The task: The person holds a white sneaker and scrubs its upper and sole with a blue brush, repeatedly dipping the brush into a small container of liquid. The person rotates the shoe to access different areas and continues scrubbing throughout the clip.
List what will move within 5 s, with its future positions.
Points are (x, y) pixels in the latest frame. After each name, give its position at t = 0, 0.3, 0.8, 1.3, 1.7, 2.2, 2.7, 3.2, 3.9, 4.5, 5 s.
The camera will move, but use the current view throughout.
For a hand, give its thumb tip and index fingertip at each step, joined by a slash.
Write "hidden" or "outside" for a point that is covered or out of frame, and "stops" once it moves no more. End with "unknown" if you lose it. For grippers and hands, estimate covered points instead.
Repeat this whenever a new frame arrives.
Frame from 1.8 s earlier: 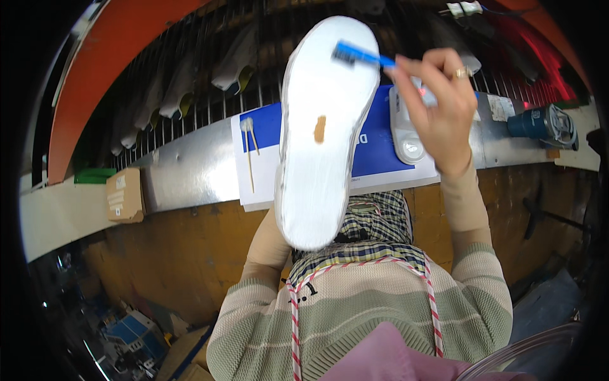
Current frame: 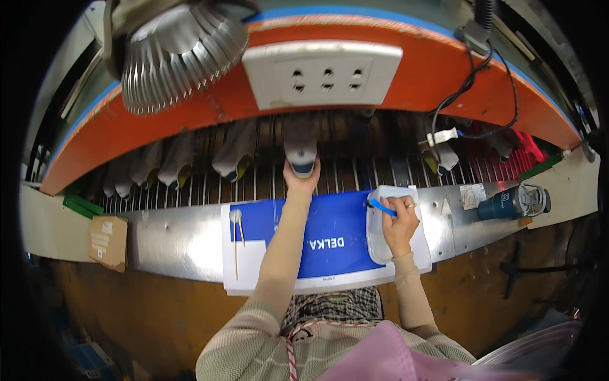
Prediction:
white sneaker with navy heel: (301, 148) (304, 141) (318, 139) stops
white sneaker with navy heel: (235, 152) (235, 152) (235, 152) (239, 157) (203, 173) (218, 286) (268, 255) (234, 233) (301, 253) (321, 254) (321, 251)
blue brush: (385, 209) (382, 210) (381, 212) (376, 210) (369, 216) (329, 245) (384, 235) (398, 254) (393, 247) (375, 233) (382, 200)
left hand: (289, 154)/(299, 147) (289, 151)/(296, 143) (266, 153)/(265, 151) (239, 149)/(237, 142) (172, 183)/(191, 156) (215, 266)/(240, 213) (244, 283)/(258, 256) (247, 268)/(239, 233) (294, 244)/(281, 221) (312, 256)/(312, 261) (315, 254)/(325, 264)
right hand: (383, 202)/(387, 203) (379, 201)/(384, 204) (379, 202)/(383, 203) (378, 203)/(384, 195) (372, 213)/(374, 205) (309, 258)/(296, 263) (376, 258)/(383, 236) (402, 260)/(404, 258) (399, 251)/(392, 250) (372, 235)/(381, 220) (383, 224)/(390, 211)

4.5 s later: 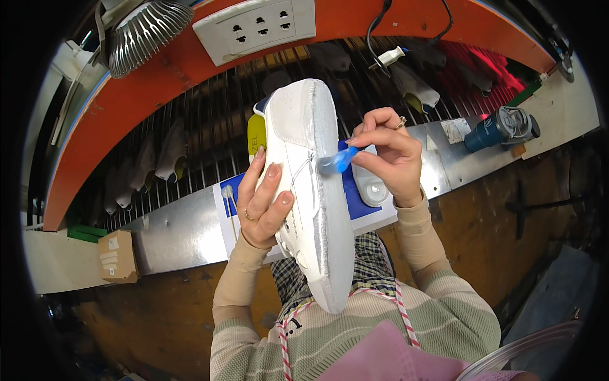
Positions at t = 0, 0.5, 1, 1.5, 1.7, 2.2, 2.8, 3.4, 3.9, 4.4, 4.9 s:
white sneaker with navy heel: (304, 186) (304, 183) (303, 180) (300, 175) (298, 172) (300, 176) (297, 172) stops
blue brush: (348, 154) (349, 127) (362, 106) (358, 151) (353, 157) (356, 135) (360, 167) (354, 181) (352, 164) (356, 175) (361, 187)
left hand: (300, 193)/(294, 188) (303, 192)/(307, 190) (303, 199)/(310, 198) (298, 187)/(305, 185) (295, 176)/(302, 172) (297, 182)/(306, 177) (296, 178)/(300, 172) (290, 165)/(287, 150) (287, 170)/(295, 153) (283, 169)/(290, 149) (277, 162)/(278, 134)
right hand: (347, 159)/(349, 141) (356, 149)/(360, 136) (371, 118)/(375, 105) (368, 159)/(369, 141) (357, 179)/(359, 163) (366, 149)/(373, 133) (368, 172)/(370, 154) (354, 193)/(354, 184) (366, 177)/(369, 163) (367, 183)/(370, 165) (355, 208)/(358, 187)

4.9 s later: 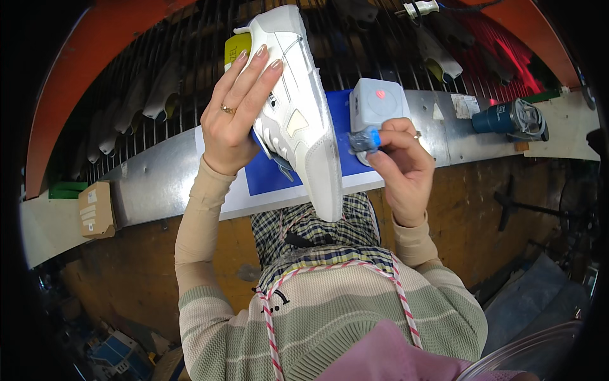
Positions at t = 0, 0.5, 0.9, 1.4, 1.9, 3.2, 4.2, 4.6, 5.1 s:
white sneaker with navy heel: (293, 112) (286, 108) (299, 112) (287, 106) (293, 113) (276, 107) (291, 101) (297, 113) (296, 121)
blue brush: (371, 140) (388, 113) (376, 54) (364, 149) (372, 119) (390, 153) (371, 125) (366, 105) (374, 132)
left hand: (275, 99)/(283, 65) (264, 99)/(279, 64) (277, 107)/(299, 77) (257, 94)/(274, 60) (258, 101)/(286, 73) (258, 113)/(253, 70) (259, 102)/(265, 56) (258, 113)/(271, 68) (255, 132)/(266, 85)
right hand: (360, 162)/(368, 139) (375, 139)/(377, 120) (311, 114)/(338, 47) (369, 162)/(373, 146) (377, 134)/(387, 118) (394, 158)/(399, 155) (379, 141)/(385, 125) (371, 118)/(378, 103) (379, 141)/(386, 119)

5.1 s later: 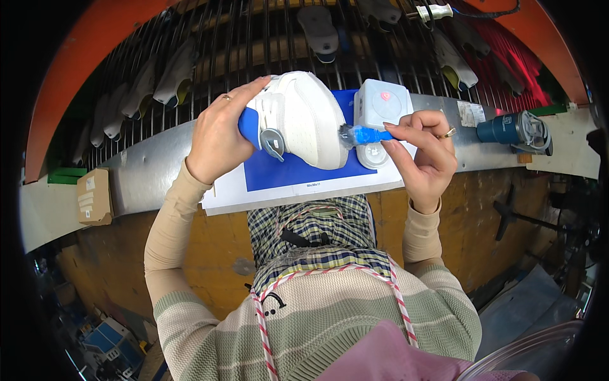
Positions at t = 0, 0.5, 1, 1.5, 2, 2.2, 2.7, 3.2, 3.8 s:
white sneaker with navy heel: (297, 119) (306, 140) (298, 139) (283, 146) (308, 147) (320, 147) (320, 149) (320, 149) (314, 141)
blue brush: (375, 135) (370, 137) (377, 125) (396, 157) (385, 157) (368, 126) (377, 81) (385, 71) (366, 97)
left hand: (256, 127)/(270, 81) (282, 182)/(290, 138) (280, 189)/(294, 148) (242, 143)/(266, 130) (282, 147)/(284, 124) (296, 155)/(296, 120) (309, 181)/(292, 120) (307, 191)/(293, 124) (290, 151)/(285, 112)
right hand: (379, 145)/(388, 123) (375, 139)/(383, 118) (379, 141)/(384, 123) (400, 164)/(403, 161) (390, 162)/(385, 163) (370, 145)/(372, 135) (385, 97)/(396, 83) (399, 82)/(409, 65) (372, 119)/(377, 105)

